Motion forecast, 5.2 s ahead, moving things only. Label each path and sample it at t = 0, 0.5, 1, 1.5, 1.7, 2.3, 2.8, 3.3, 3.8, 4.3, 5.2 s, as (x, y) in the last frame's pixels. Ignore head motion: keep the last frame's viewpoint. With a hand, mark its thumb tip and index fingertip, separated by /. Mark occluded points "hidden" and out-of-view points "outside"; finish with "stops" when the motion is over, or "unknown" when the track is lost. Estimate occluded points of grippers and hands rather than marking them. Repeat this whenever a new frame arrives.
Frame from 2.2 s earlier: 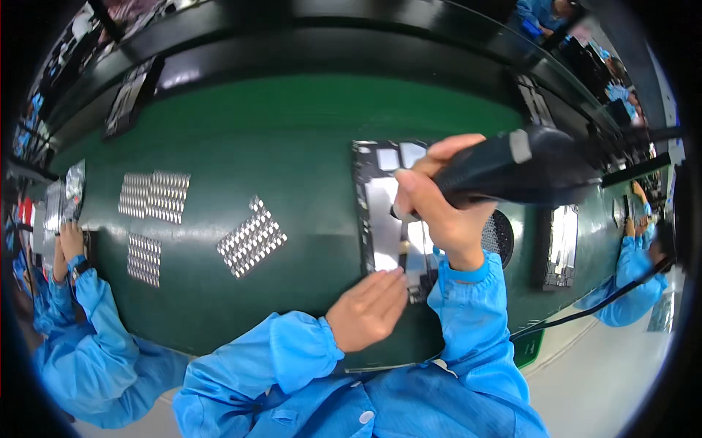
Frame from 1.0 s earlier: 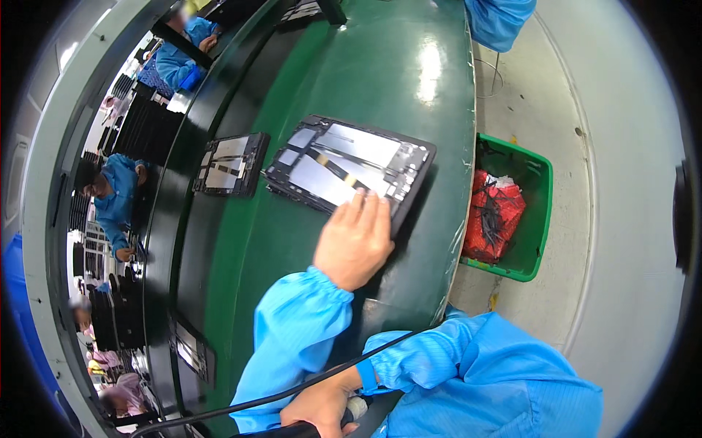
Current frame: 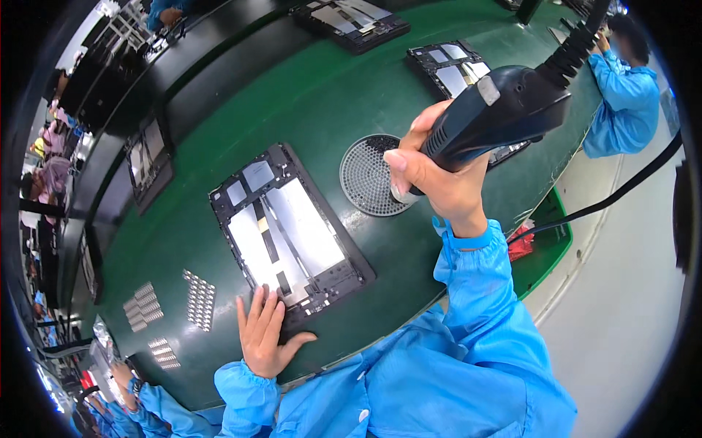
black electric screwdriver: (488, 118) (455, 122) (441, 131) (449, 161) (443, 160) (439, 167) (431, 180) (259, 166) (210, 147) (203, 155) (197, 163)
sheet of small metal clips: (200, 301) (200, 301) (200, 301) (206, 301) (209, 299) (213, 310) (221, 315) (219, 309) stops
left hand: (306, 336)/(281, 303) (327, 311)/(322, 288) (324, 320)/(304, 297) (204, 288)/(184, 282) (207, 273)/(191, 265) (224, 287)/(208, 273) (228, 287)/(221, 286) (218, 275)/(211, 274) (238, 232)/(237, 231) (246, 231)/(246, 233) (244, 232)/(243, 235)
right hand: (390, 158)/(415, 122) (365, 162)/(386, 128) (365, 170)/(384, 132) (397, 170)/(413, 127) (379, 177)/(402, 126) (378, 180)/(400, 129) (360, 198)/(390, 142) (224, 219)/(221, 163) (190, 205)/(188, 178) (186, 216)/(181, 188) (183, 224)/(175, 196)

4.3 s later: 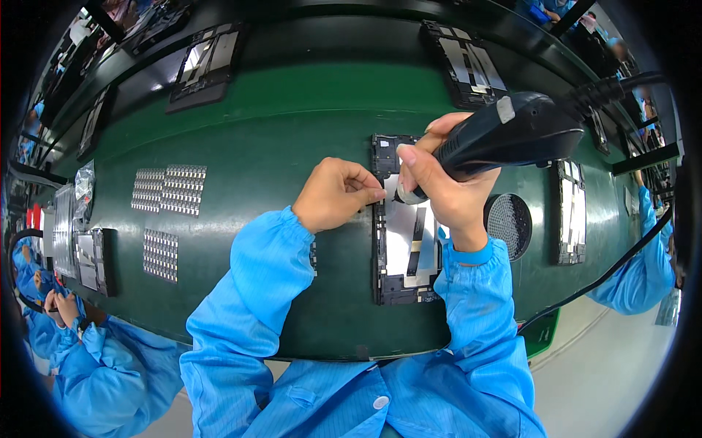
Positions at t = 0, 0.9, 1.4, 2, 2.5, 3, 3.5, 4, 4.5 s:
black electric screwdriver: (499, 137) (478, 131) (454, 150) (593, 223) (574, 204) (585, 207) (531, 152) (499, 137) (489, 163)
left hand: (380, 194)/(375, 195) (374, 193)/(367, 194) (371, 192)/(368, 194) (371, 195)/(358, 191) (364, 196)/(354, 197) (362, 197)/(356, 200) (382, 208)/(383, 205) (389, 208)/(387, 209) (388, 230)/(387, 222)
right hand: (403, 152)/(425, 126) (380, 153)/(405, 124) (359, 172)/(379, 146) (547, 204)/(568, 199) (524, 191)/(538, 184) (529, 189)/(547, 181) (433, 164)/(458, 136) (404, 159)/(424, 137) (388, 179)/(407, 160)

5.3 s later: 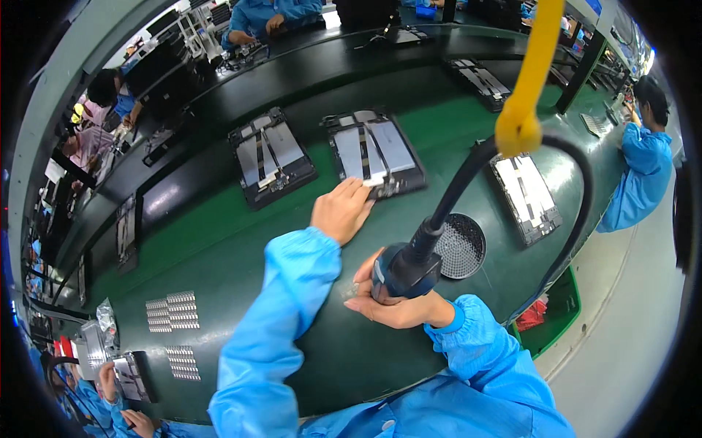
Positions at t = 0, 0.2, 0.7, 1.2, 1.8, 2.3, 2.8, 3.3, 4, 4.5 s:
black electric screwdriver: (404, 272) (413, 270) (395, 270) (397, 251) (340, 291) (506, 200) (502, 189) (506, 194) (476, 228) (390, 220)
opened tablet chassis: (373, 153) (362, 125) (304, 134) stops
opened tablet chassis: (271, 157) (271, 157) (268, 142) (280, 185) (277, 259) (348, 307) (373, 298) stops
sheet of small metal clips: (273, 334) (273, 334) (273, 334) (273, 334) (273, 334) (273, 334) (269, 344) (286, 337) (307, 332) (307, 332)
left hand: (369, 202)/(365, 191) (365, 170)/(365, 165) (243, 191)/(249, 162) (270, 219)/(269, 189) (282, 302)/(283, 279) (356, 382)/(357, 367) (272, 344)/(258, 328) (273, 330)/(270, 313) (305, 308)/(302, 305) (332, 295)/(330, 291)
right hand: (349, 306)/(359, 289) (364, 304)/(375, 285) (370, 301)/(381, 277) (340, 300)/(348, 278) (304, 325)/(300, 281) (444, 214)/(462, 198) (445, 206)/(458, 192) (459, 203)/(475, 186) (418, 243)/(441, 210) (323, 267)/(334, 235)

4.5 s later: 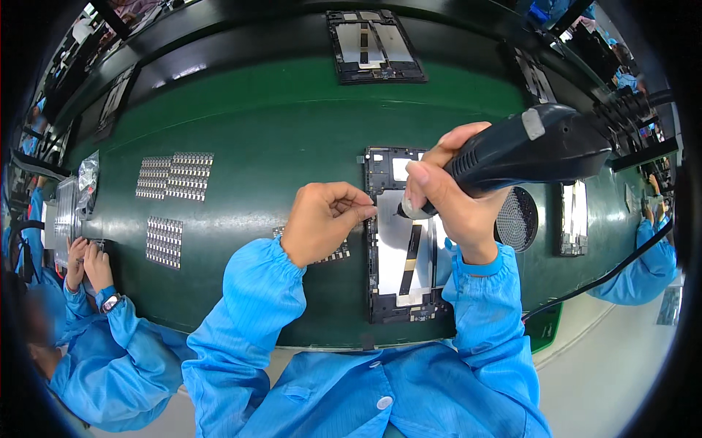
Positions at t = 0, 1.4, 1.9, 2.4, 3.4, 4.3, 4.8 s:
black electric screwdriver: (516, 151) (465, 166) (595, 191) (588, 202) (605, 197) (476, 133) (460, 131)
sheet of small metal clips: (321, 247) (321, 247) (311, 247) (283, 246) (252, 231) stops
left hand: (369, 212)/(367, 206) (371, 205)/(362, 199) (289, 266)/(275, 236) (265, 243)/(259, 228) (348, 290)/(350, 280) (288, 219)/(290, 207) (289, 222)/(292, 208)
right hand: (410, 169)/(441, 137) (353, 193)/(372, 167) (512, 194)/(545, 137) (543, 184)/(558, 177) (539, 176)/(561, 164) (354, 162)/(379, 131) (353, 161)/(378, 129)

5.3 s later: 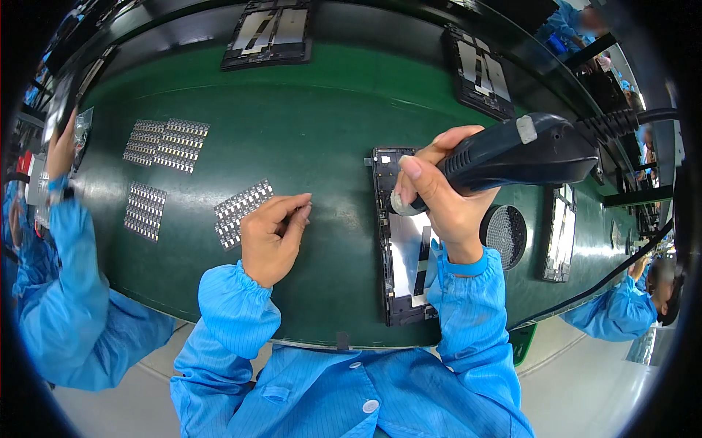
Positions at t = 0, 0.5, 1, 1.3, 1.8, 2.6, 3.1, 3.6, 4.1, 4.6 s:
black electric screwdriver: (507, 155) (512, 159) (513, 170) (511, 172) (515, 173) (509, 162) (498, 180) (555, 221) (525, 233) (501, 236)
opened tablet chassis: (419, 235) (419, 235) (419, 235) (419, 235) (419, 235) (419, 235) (422, 234) (364, 196) (299, 22) (306, 15)
opened tablet chassis: (479, 71) (479, 71) (479, 71) (479, 71) (479, 71) (479, 71) (479, 71) (479, 71) (479, 71) (460, 36)
left hand: (303, 211)/(307, 198) (300, 214)/(305, 203) (374, 228)/(372, 213) (371, 225)/(372, 216) (374, 225)/(374, 211) (347, 256)/(366, 243) (404, 337)/(418, 319) (367, 291)/(373, 273) (294, 84)/(300, 76) (365, 70)/(383, 59)
right hand: (404, 161)/(433, 136) (407, 163)/(438, 136) (406, 176)/(444, 145) (402, 179)/(440, 148) (406, 176)/(443, 143) (401, 167)/(434, 142) (379, 182)/(410, 156) (477, 211)/(517, 181) (462, 242)/(500, 190) (487, 259)/(469, 203)

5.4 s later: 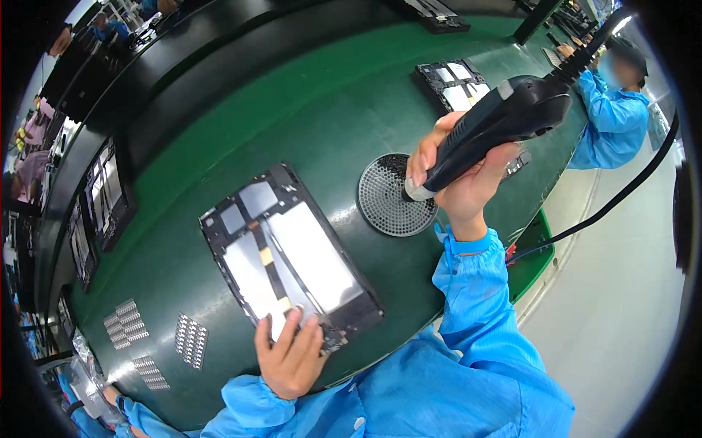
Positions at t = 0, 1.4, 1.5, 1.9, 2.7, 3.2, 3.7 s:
black electric screwdriver: (491, 129) (490, 142) (461, 155) (242, 204) (193, 209) (189, 230) (306, 145)
opened tablet chassis: (287, 261) (304, 252) stops
left hand: (323, 351)/(313, 334) (247, 297)/(239, 292) (245, 290)/(240, 285) (252, 252)/(248, 250) (253, 252)/(252, 253) (251, 254)/(252, 255) (207, 362)/(182, 353)
right hand: (524, 153)/(436, 116) (546, 179)/(442, 108) (541, 187)/(401, 121) (301, 252)/(203, 203) (217, 244)/(179, 213) (197, 272)/(181, 234) (384, 176)/(234, 124)

